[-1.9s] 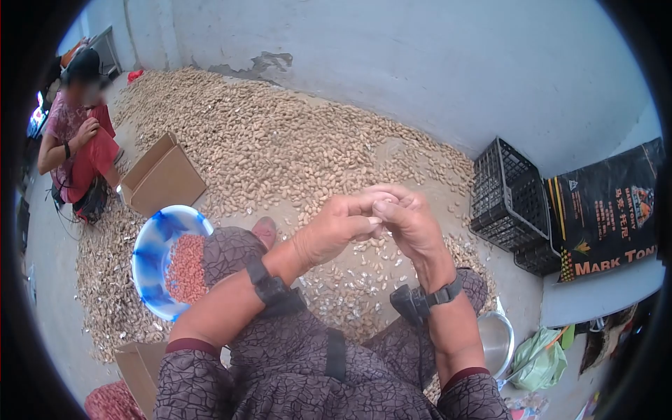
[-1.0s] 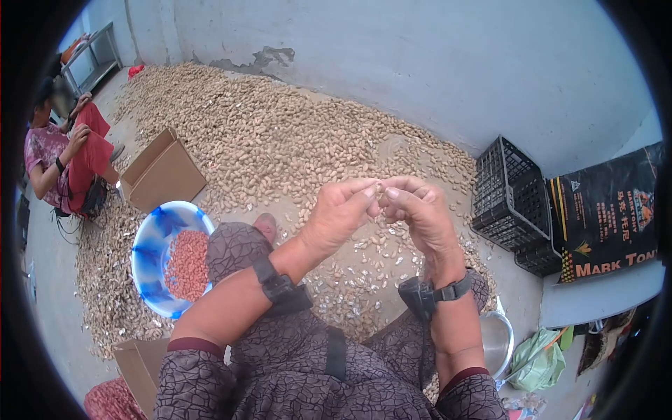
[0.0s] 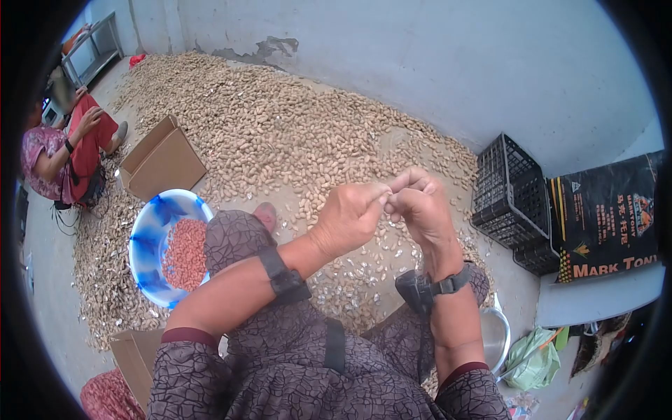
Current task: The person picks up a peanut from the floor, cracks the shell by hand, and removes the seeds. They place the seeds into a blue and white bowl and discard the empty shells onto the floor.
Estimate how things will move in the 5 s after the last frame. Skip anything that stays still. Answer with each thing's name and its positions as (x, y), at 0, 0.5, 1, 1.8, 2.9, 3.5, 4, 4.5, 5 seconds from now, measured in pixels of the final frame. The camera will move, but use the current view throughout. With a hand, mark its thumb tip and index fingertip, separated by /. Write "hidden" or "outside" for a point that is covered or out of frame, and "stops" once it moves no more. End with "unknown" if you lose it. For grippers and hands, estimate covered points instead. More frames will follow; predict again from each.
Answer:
peanut in shell: (387, 192) (389, 195) (382, 184) (382, 180) (370, 190) (374, 187) (377, 192) (378, 196) (376, 201)
left hand: (383, 197)/(389, 198) (383, 201)/(387, 199) (374, 180)/(385, 183) (378, 174)/(384, 183) (364, 170)/(372, 191) (375, 187)/(376, 182) (376, 194)/(375, 194) (372, 197)/(372, 201) (368, 205)/(369, 213)
right hand: (395, 194)/(392, 190) (393, 196)/(398, 194) (394, 187)/(392, 188) (390, 183)/(389, 188) (383, 192)/(381, 192) (402, 174)/(396, 178) (386, 189)/(384, 193) (387, 193)/(379, 193) (384, 201)/(379, 204)

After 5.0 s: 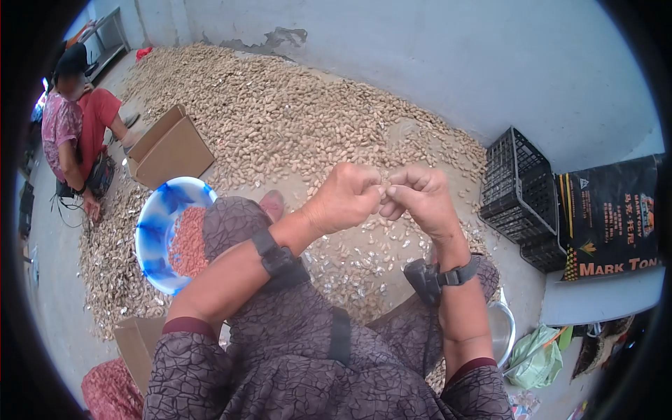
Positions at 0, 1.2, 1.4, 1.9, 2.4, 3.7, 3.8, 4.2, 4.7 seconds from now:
peanut in shell: (384, 186) (378, 175) (372, 183) (352, 203) (355, 207) hidden hidden hidden hidden
left hand: (377, 190)/(377, 198) (376, 173)/(379, 179) (370, 185)/(373, 189) (356, 193)/(363, 203) (349, 206)/(358, 210) (346, 166)/(360, 173) (349, 166)/(361, 175) (364, 171)/(370, 184) (357, 169)/(361, 183)
right hand: (393, 186)/(388, 190) (397, 177)/(394, 177) (384, 184)/(383, 185) (365, 187)/(364, 180) (364, 196)/(366, 197) (403, 234)/(409, 235) (400, 238)/(407, 236) (399, 241)/(405, 239) (426, 218)/(424, 220)

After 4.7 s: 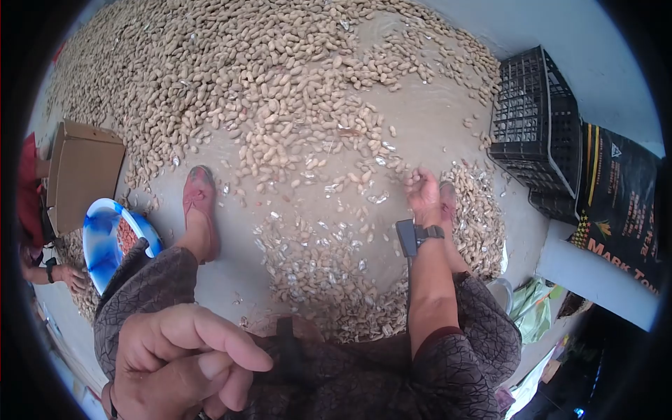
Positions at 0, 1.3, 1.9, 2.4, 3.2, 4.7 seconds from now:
left hand: (221, 361)/(249, 362) (231, 363)/(252, 364) (232, 369)/(264, 367) (233, 366)/(262, 370) (233, 372)/(257, 374) (261, 255)/(288, 264)
right hand: (419, 168)/(415, 170) (389, 169)/(395, 176) (394, 176)/(391, 180) (386, 190)/(381, 193) (366, 200)/(363, 200) (354, 251)/(338, 244)

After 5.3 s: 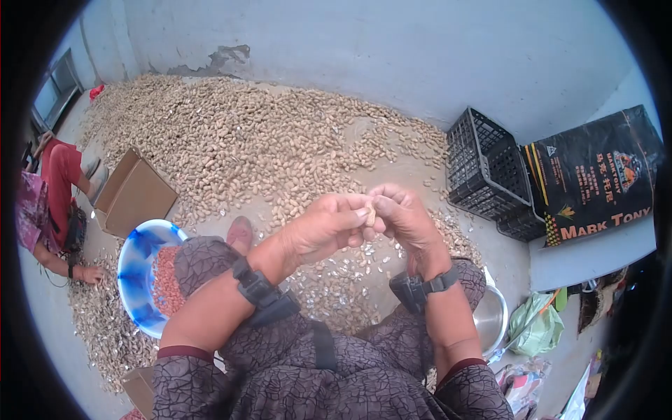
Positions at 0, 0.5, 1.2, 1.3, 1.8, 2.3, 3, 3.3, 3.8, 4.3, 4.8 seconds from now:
peanut in shell: (370, 214) (367, 201) hidden hidden hidden hidden (367, 166) (365, 167) (362, 168) (359, 170) (347, 176)
left hand: (368, 210)/(380, 212) (366, 207)/(384, 203) (370, 198)/(381, 194) (371, 194)/(382, 190) (372, 198)/(392, 191) (385, 198)/(398, 182) (364, 167)/(379, 162) (365, 172)/(382, 165) (361, 167)/(374, 161) (353, 169)/(365, 168) (337, 165)/(356, 169)
right hand: (374, 197)/(368, 202) (369, 203)/(348, 194) (358, 190)/(343, 194) (360, 188)/(346, 190) (383, 181)/(354, 182) (372, 183)/(361, 182) (378, 165)/(366, 167) (361, 173)/(357, 175) (371, 165)/(364, 170) (365, 171)/(361, 175) (357, 177)/(356, 181)

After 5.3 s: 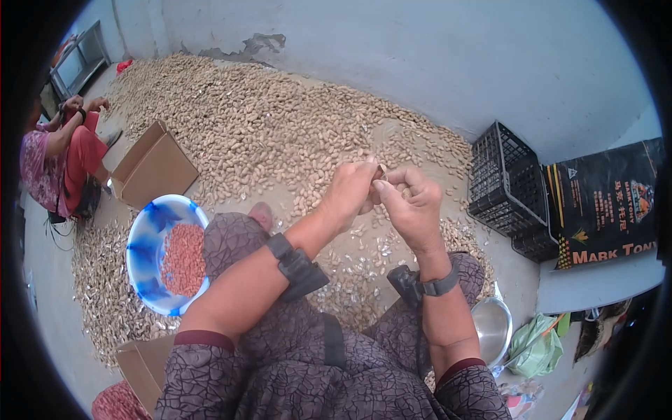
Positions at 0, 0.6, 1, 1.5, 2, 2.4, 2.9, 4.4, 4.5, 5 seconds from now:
peanut in shell: (379, 173) (413, 221) hidden hidden hidden hidden hidden hidden hidden hidden
left hand: (373, 156)/(380, 181) (363, 175)/(372, 183) (401, 193)/(406, 198) (396, 202)/(396, 202) (392, 182)/(398, 191) (390, 179)/(392, 196) (387, 175)/(389, 187) (381, 187)/(386, 192) (380, 185)/(385, 190) (386, 185)/(388, 186)
right hand: (382, 183)/(387, 186) (433, 213)/(427, 218) (418, 180)/(407, 191) (402, 172)/(390, 194) (410, 167)/(393, 191) (400, 190)/(394, 183) (396, 189)/(396, 188) stops

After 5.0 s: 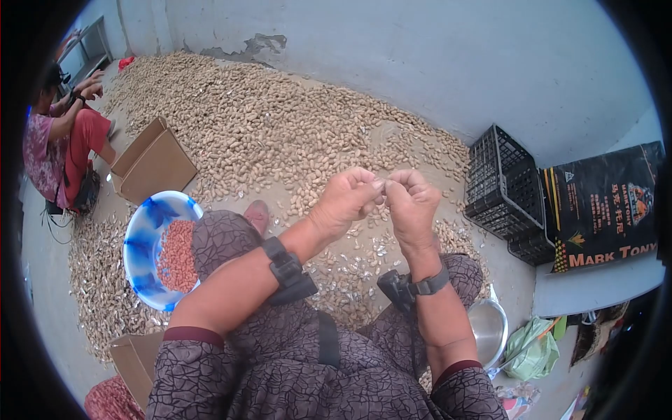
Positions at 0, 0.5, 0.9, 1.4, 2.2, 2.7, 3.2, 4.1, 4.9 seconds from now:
peanut in shell: (383, 186) (378, 182) (388, 189) (383, 185) (391, 202) hidden hidden hidden hidden
left hand: (380, 182)/(382, 184) (375, 180)/(386, 179) (379, 183)/(387, 181) (380, 181)/(389, 178) (372, 174)/(379, 185) (402, 205)/(404, 209) (382, 174)/(386, 189) (394, 179)/(406, 191) (398, 172)/(412, 183)
right hand: (390, 182)/(387, 181) (409, 181)/(402, 181) (396, 185)/(390, 176) (392, 188)/(385, 180) (400, 195)/(392, 200) (401, 173)/(384, 197) (396, 183)/(398, 187) (385, 184)/(373, 176) (396, 178)/(379, 172)

